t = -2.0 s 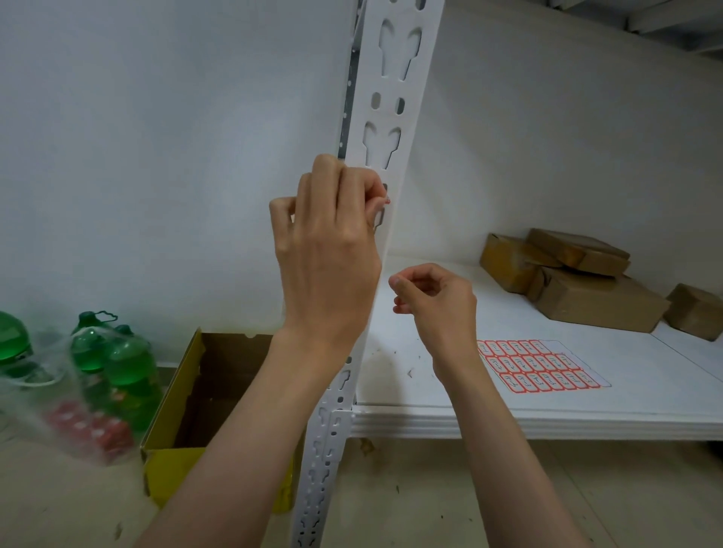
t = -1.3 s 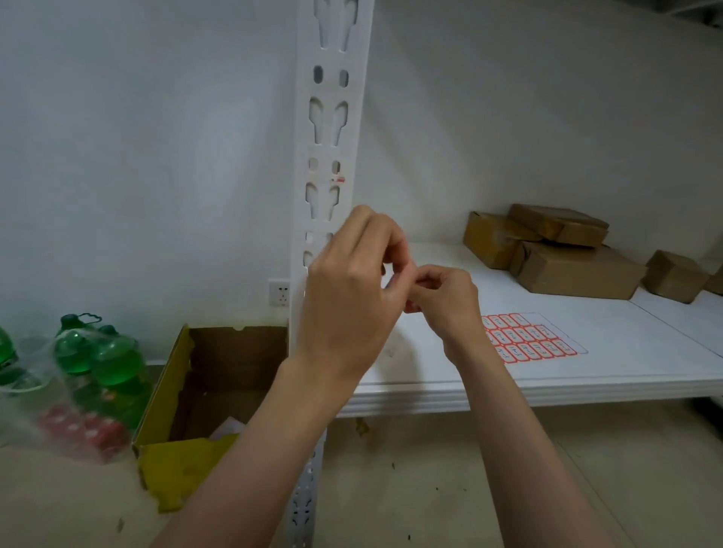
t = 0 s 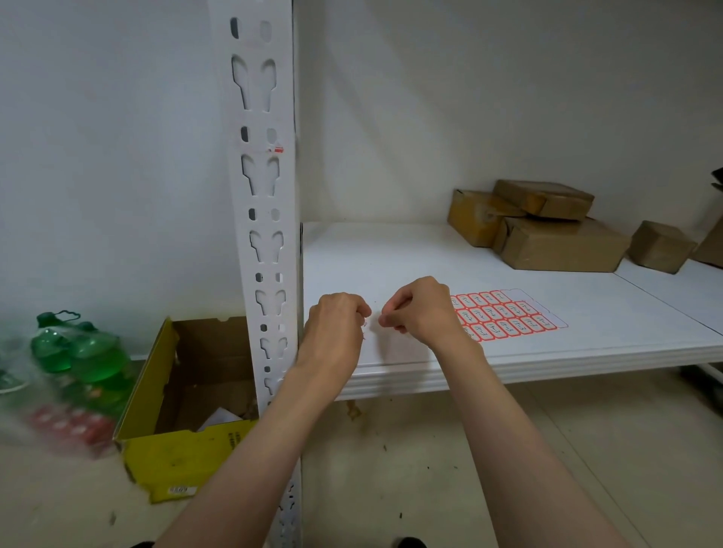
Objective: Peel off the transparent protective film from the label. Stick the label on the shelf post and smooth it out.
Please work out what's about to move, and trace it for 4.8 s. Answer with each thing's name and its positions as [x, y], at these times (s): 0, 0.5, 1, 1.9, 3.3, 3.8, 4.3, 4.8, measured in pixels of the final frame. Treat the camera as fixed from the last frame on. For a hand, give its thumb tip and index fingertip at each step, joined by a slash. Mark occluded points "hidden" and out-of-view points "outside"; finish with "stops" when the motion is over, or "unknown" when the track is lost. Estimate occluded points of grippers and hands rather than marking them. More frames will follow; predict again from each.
left hand: [342, 316]/[363, 305] [368, 313]/[372, 313] [364, 295]/[371, 288] [375, 252]/[370, 250] [291, 125]/[259, 115] [279, 126]/[257, 108] [293, 131]/[252, 126] [275, 136]/[252, 122]
right hand: [385, 317]/[386, 316] [395, 307]/[382, 302] [378, 298]/[378, 299] [383, 302]/[387, 304] [303, 147]/[286, 142] [305, 143]/[282, 137] [306, 158]/[318, 132] [312, 160]/[315, 138]

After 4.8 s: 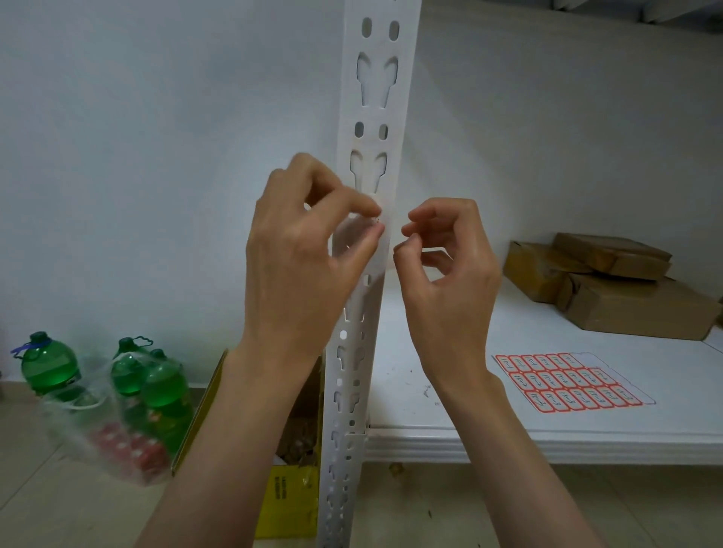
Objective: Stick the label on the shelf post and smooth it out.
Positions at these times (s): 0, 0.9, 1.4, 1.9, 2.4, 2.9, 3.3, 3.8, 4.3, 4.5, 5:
left hand: [380, 214]/[359, 201] [368, 217]/[363, 219] [336, 208]/[328, 209] [342, 213]/[335, 214] [351, 218]/[344, 220] [375, 224]/[361, 215] [380, 213]/[369, 220] [363, 217]/[355, 223] [374, 215]/[364, 220] [370, 210]/[357, 220] [351, 210]/[347, 217]
right hand: [407, 233]/[415, 217] [407, 232]/[409, 222] [382, 225]/[387, 223] [382, 228]/[387, 226] [382, 228]/[382, 228] [405, 231]/[412, 228] [405, 226]/[415, 227] [414, 228]/[423, 228] [413, 230]/[427, 231] [410, 231]/[424, 233] [394, 222]/[390, 218]

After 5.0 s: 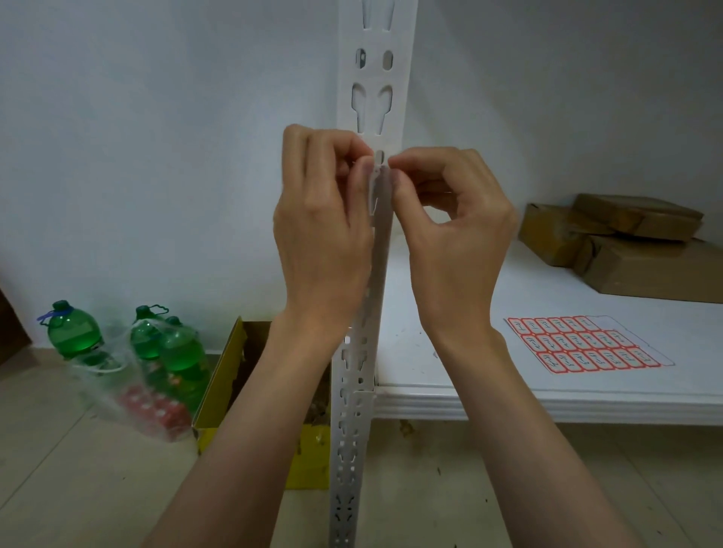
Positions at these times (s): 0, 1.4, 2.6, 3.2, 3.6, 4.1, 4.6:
left hand: [355, 155]/[351, 165] [303, 156]/[337, 144] [304, 163]/[336, 153] [317, 163]/[337, 149] [353, 168]/[319, 139] [347, 169]/[309, 142] [344, 170]/[312, 144]
right hand: [402, 167]/[398, 163] [370, 158]/[403, 130] [366, 155]/[404, 139] [385, 152]/[405, 135] [395, 173]/[405, 158] [394, 167]/[396, 167] [402, 175]/[426, 175]

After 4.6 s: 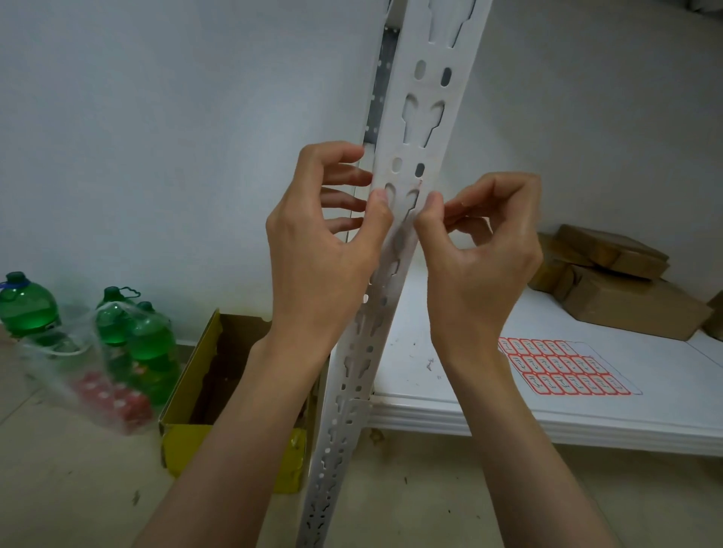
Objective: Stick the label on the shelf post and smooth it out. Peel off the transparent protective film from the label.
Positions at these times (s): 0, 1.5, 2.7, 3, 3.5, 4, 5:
left hand: [385, 178]/[353, 146] [421, 171]/[404, 173] [485, 271]/[498, 265] [479, 322]/[487, 323] [470, 311]/[465, 315] [434, 326]/[457, 313] [426, 169]/[387, 128]
right hand: [438, 190]/[466, 194] [450, 261]/[438, 261] [495, 247]/[488, 250] [499, 277]/[486, 280] [485, 318]/[477, 315] [481, 324]/[471, 331] [444, 173]/[417, 151]

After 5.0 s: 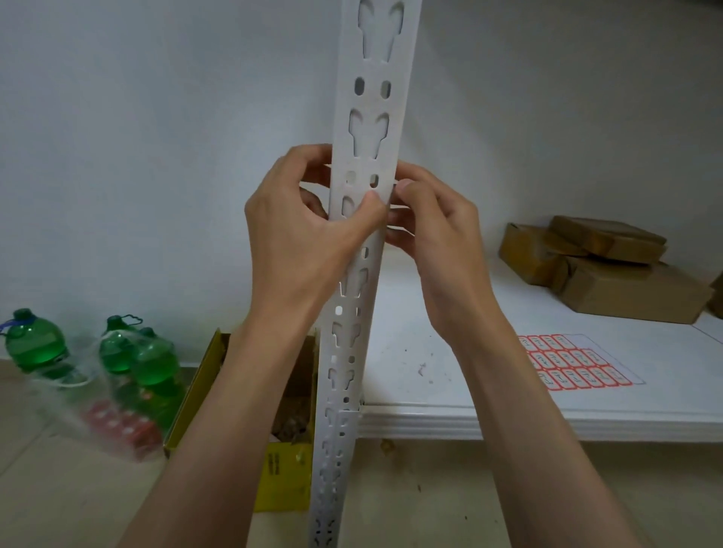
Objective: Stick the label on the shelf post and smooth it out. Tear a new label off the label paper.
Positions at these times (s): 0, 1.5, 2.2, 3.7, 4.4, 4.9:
sheet of red-bordered labels: [574, 362] [574, 362] [574, 362] [558, 382] [558, 388] [568, 390]
left hand: [381, 180]/[341, 143] [317, 178]/[345, 155] [475, 210]/[480, 208] [550, 326]/[532, 292] [542, 328]/[529, 319] [535, 324]/[522, 322]
right hand: [402, 182]/[373, 163] [379, 190]/[372, 175] [521, 211]/[501, 252] [560, 337]/[553, 331] [542, 332]/[537, 326] [544, 332]/[538, 332]

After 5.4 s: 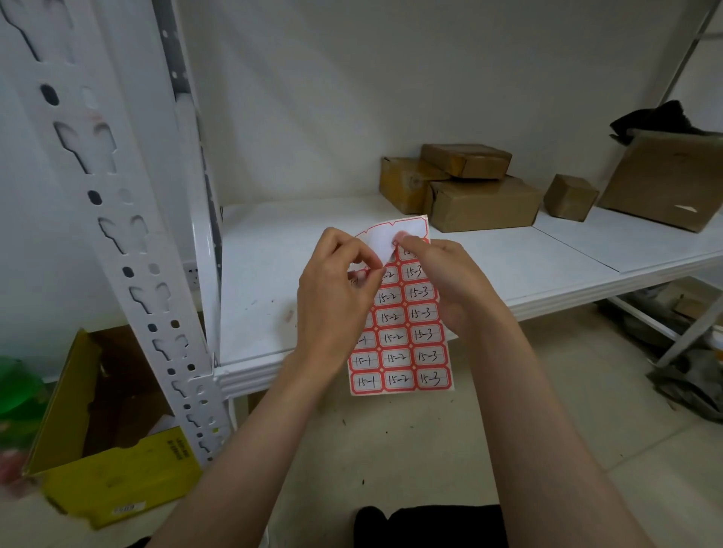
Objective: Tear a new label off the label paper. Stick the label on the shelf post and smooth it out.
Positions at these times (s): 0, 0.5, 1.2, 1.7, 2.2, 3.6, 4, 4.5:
sheet of red-bordered labels: [395, 310] [420, 278] [398, 281] stops
red-bordered 15-2 label: [373, 259] [364, 242] [341, 201] [151, 76] [51, 108] [71, 107] [93, 114] [86, 109]
left hand: [384, 262]/[377, 261] [356, 247]/[349, 246] [327, 203]/[322, 201] [122, 57]/[73, 38] [10, 85]/outside [37, 80]/outside [49, 73]/[74, 68] [59, 88]/[64, 69]
right hand: [400, 228]/[392, 249] [481, 262]/[471, 260] [383, 181]/[373, 185] [187, 89]/[181, 96] [80, 98]/[89, 113] [86, 87]/[134, 89] [75, 74]/[99, 99] [98, 106]/[80, 89]

